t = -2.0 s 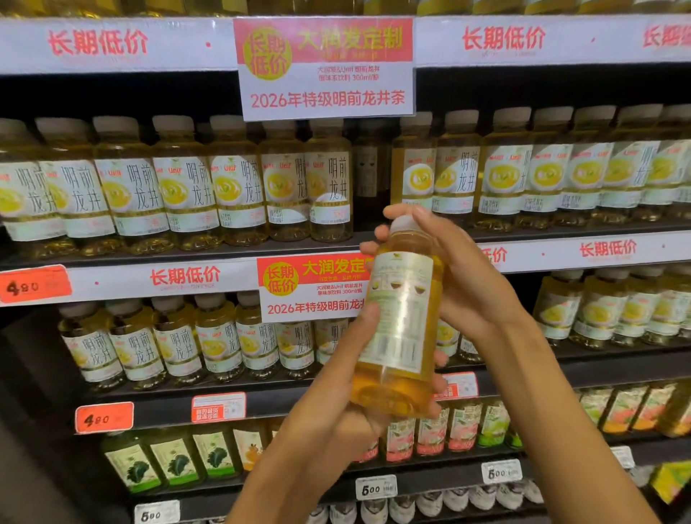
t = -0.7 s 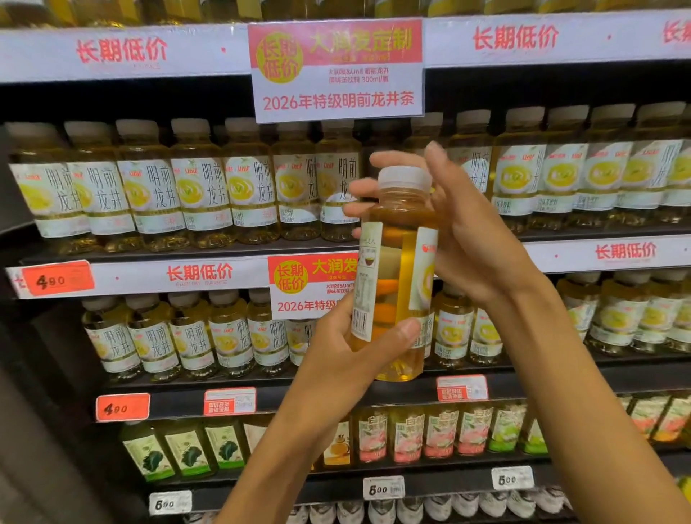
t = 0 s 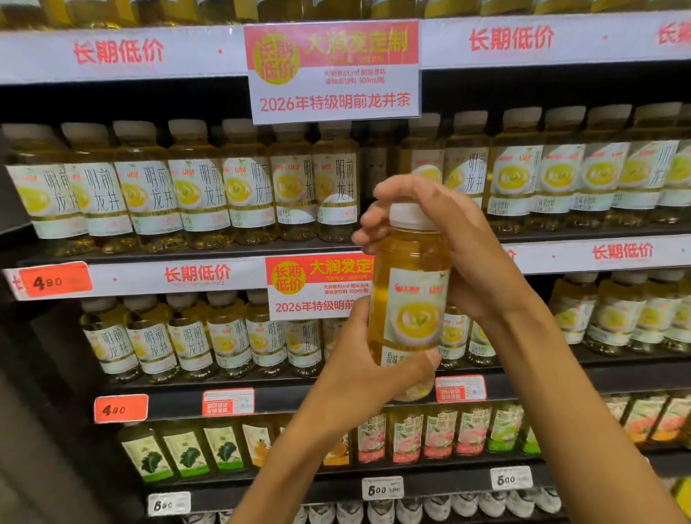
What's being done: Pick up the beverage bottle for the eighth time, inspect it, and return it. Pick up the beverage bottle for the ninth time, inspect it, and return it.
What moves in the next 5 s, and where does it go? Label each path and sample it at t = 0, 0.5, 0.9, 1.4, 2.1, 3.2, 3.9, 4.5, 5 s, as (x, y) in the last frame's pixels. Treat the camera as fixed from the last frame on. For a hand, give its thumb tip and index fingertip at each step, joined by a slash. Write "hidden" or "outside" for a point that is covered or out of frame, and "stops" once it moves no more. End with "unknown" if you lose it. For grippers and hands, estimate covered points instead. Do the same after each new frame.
white-capped Longjing tea bottle: (409, 303) (394, 284) (386, 283) (393, 262) (399, 262) (388, 188) (383, 185) (383, 178) (383, 178)
white-capped Longjing tea bottle: (422, 157) (422, 157) (422, 157) (422, 157) (422, 157) (422, 157) (422, 157) (422, 157) (551, 157)
left hand: (442, 356)/(409, 296) (416, 335)/(383, 275) (409, 330)/(373, 262) (414, 315)/(394, 264) (392, 301)/(394, 269) (402, 221)/(369, 189) (389, 225)/(366, 188) (423, 215)/(404, 190) (448, 224)/(411, 192)
right hand: (402, 188)/(371, 197) (375, 234)/(365, 222) (371, 285)/(358, 237) (419, 175)/(386, 156) (399, 192)/(381, 168) (387, 152)/(403, 129) (387, 160)/(397, 134) (414, 132)/(434, 154) (454, 151)/(457, 113)

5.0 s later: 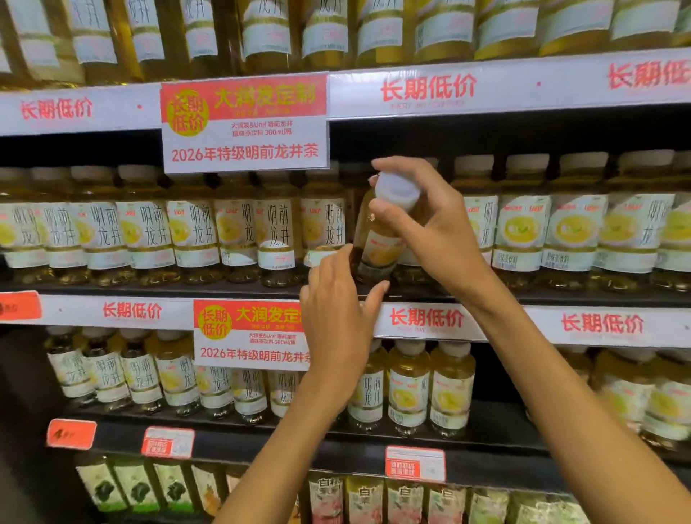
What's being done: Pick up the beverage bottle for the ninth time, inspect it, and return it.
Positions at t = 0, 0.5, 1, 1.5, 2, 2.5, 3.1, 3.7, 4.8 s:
white-capped Longjing tea bottle: (385, 229) (431, 274) (406, 288) (407, 309) (400, 322) (412, 329) (425, 294) (407, 287) (399, 271)
left hand: (386, 277)/(350, 240) (422, 336)/(401, 297) (385, 334)/(398, 298) (394, 336)/(413, 303) (369, 322)/(434, 325) (406, 327)/(440, 313) (433, 327)/(436, 293) (413, 303)/(415, 278) (382, 281)/(399, 264)
right hand: (372, 202)/(374, 163) (437, 161)/(405, 148) (421, 187)/(395, 162) (413, 198)/(389, 177) (401, 207)/(373, 198) (405, 183)/(378, 181) (429, 152)/(389, 166) (405, 173)/(379, 179) (417, 178)/(397, 159)

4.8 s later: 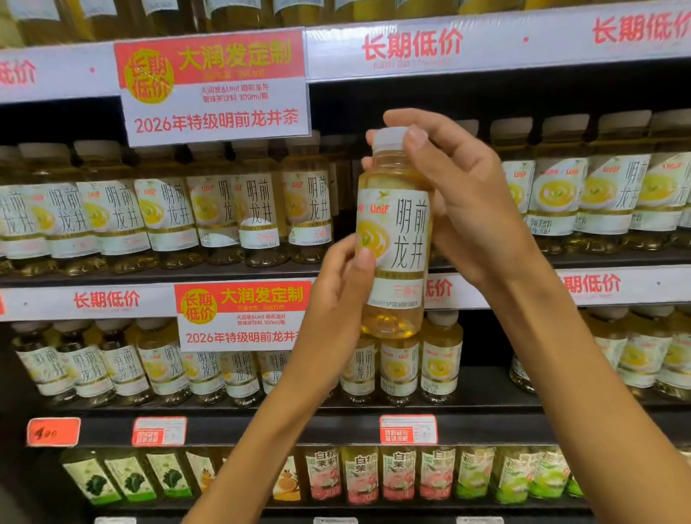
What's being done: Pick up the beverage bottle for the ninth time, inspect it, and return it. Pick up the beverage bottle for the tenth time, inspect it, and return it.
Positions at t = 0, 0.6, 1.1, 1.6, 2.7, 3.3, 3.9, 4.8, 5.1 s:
white-capped Longjing tea bottle: (395, 236) (380, 200) (368, 203) (356, 200) (351, 196) stops
white-capped Longjing tea bottle: (413, 137) (413, 137) (413, 137) (413, 137) (413, 137) (418, 194) (430, 250) (409, 327) (434, 375)
left hand: (374, 251)/(389, 235) (391, 256)/(363, 201) (379, 243)/(351, 209) (374, 233)/(329, 196) (380, 242)/(360, 200) (425, 259)/(389, 202) (441, 289)/(443, 267) (421, 350)/(419, 318) (431, 382)/(444, 371)
right hand: (406, 142)/(384, 123) (397, 135)/(385, 97) (377, 136)/(373, 120) (363, 160)/(371, 122) (384, 152)/(413, 134) (399, 156)/(412, 115) (436, 147)/(405, 142) (410, 223)/(382, 204) (436, 260)/(400, 251)

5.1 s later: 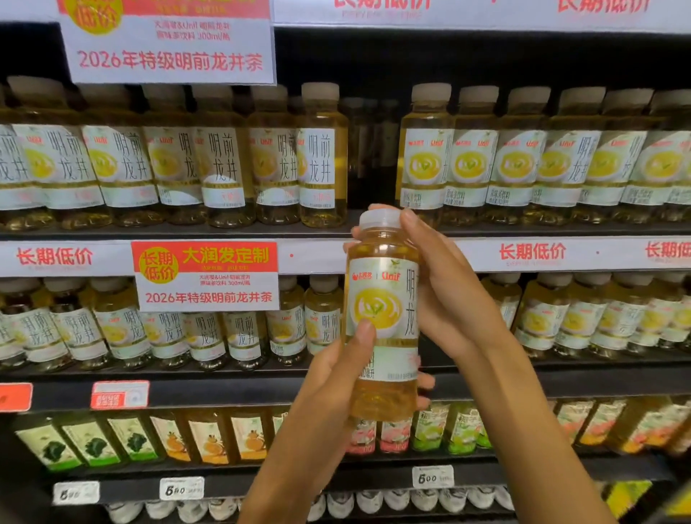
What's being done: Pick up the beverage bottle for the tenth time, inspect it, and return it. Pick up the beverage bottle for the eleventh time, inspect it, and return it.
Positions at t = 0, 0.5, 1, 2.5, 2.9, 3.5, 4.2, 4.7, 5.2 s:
white-capped Longjing tea bottle: (383, 316) (434, 411) (442, 410) (423, 410) (422, 412) (430, 419) (440, 435) (450, 432) (432, 427)
left hand: (384, 328)/(401, 327) (413, 396)/(462, 412) (421, 401)/(470, 422) (388, 402)/(421, 402) (387, 404)/(424, 411) (408, 400)/(453, 425) (408, 414)/(458, 437) (434, 436)/(467, 449) (409, 426)/(450, 436)
right hand: (396, 217)/(364, 210) (459, 323)/(426, 315) (466, 319)/(432, 304) (456, 329)/(432, 321) (448, 340)/(436, 314) (459, 339)/(423, 321) (463, 341)/(429, 320) (469, 345)/(445, 331) (454, 340)/(424, 326)

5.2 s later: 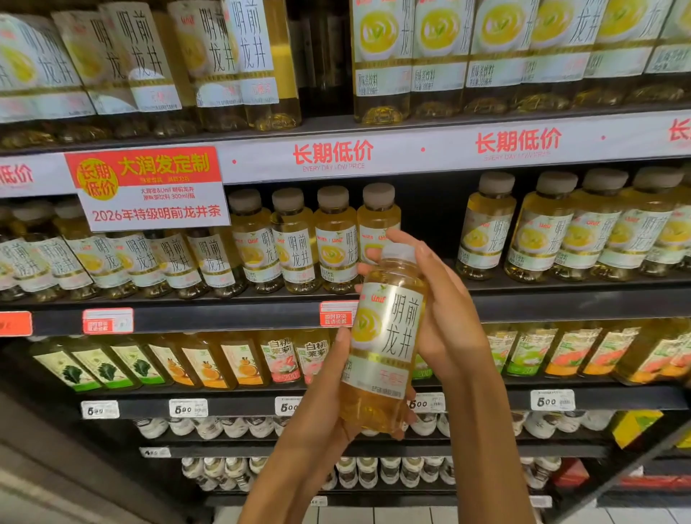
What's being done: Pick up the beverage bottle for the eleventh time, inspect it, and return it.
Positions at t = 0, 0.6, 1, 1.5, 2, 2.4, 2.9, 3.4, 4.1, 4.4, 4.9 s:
white-capped Longjing tea bottle: (385, 337) (383, 334) (384, 310) (410, 314) (397, 289) (383, 220) (370, 78) (342, 61) (336, 61) stops
left hand: (354, 333)/(408, 347) (343, 328)/(390, 336) (361, 330)/(390, 319) (385, 315)/(422, 315) (410, 334)/(384, 277) (370, 251)/(371, 210) (382, 117)/(331, 58) (352, 105)/(290, 39) (346, 95)/(285, 47) (342, 98)/(286, 50) (348, 102)/(294, 49)
right hand: (413, 245)/(383, 234) (412, 242)/(387, 221) (423, 229)/(393, 218) (459, 226)/(413, 213) (427, 202)/(412, 194) (405, 102)/(389, 94) outside outside outside outside outside

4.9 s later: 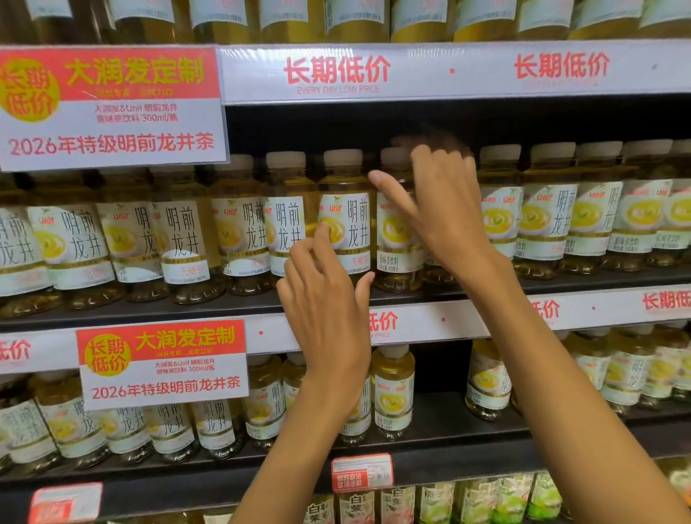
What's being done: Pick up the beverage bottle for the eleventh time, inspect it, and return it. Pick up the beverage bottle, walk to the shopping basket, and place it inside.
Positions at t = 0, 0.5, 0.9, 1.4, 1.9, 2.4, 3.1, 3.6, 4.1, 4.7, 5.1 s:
white-capped Longjing tea bottle: (399, 225) (417, 223) (449, 311) (494, 497) outside hidden hidden hidden hidden hidden hidden
left hand: (370, 273)/(323, 233) (426, 282)/(379, 229) (411, 339)/(440, 319) (438, 477)/(474, 490) outside unknown
right hand: (374, 167)/(406, 168) (416, 170)/(419, 152) (490, 214)/(444, 228) (539, 395)/(512, 399) outside unknown

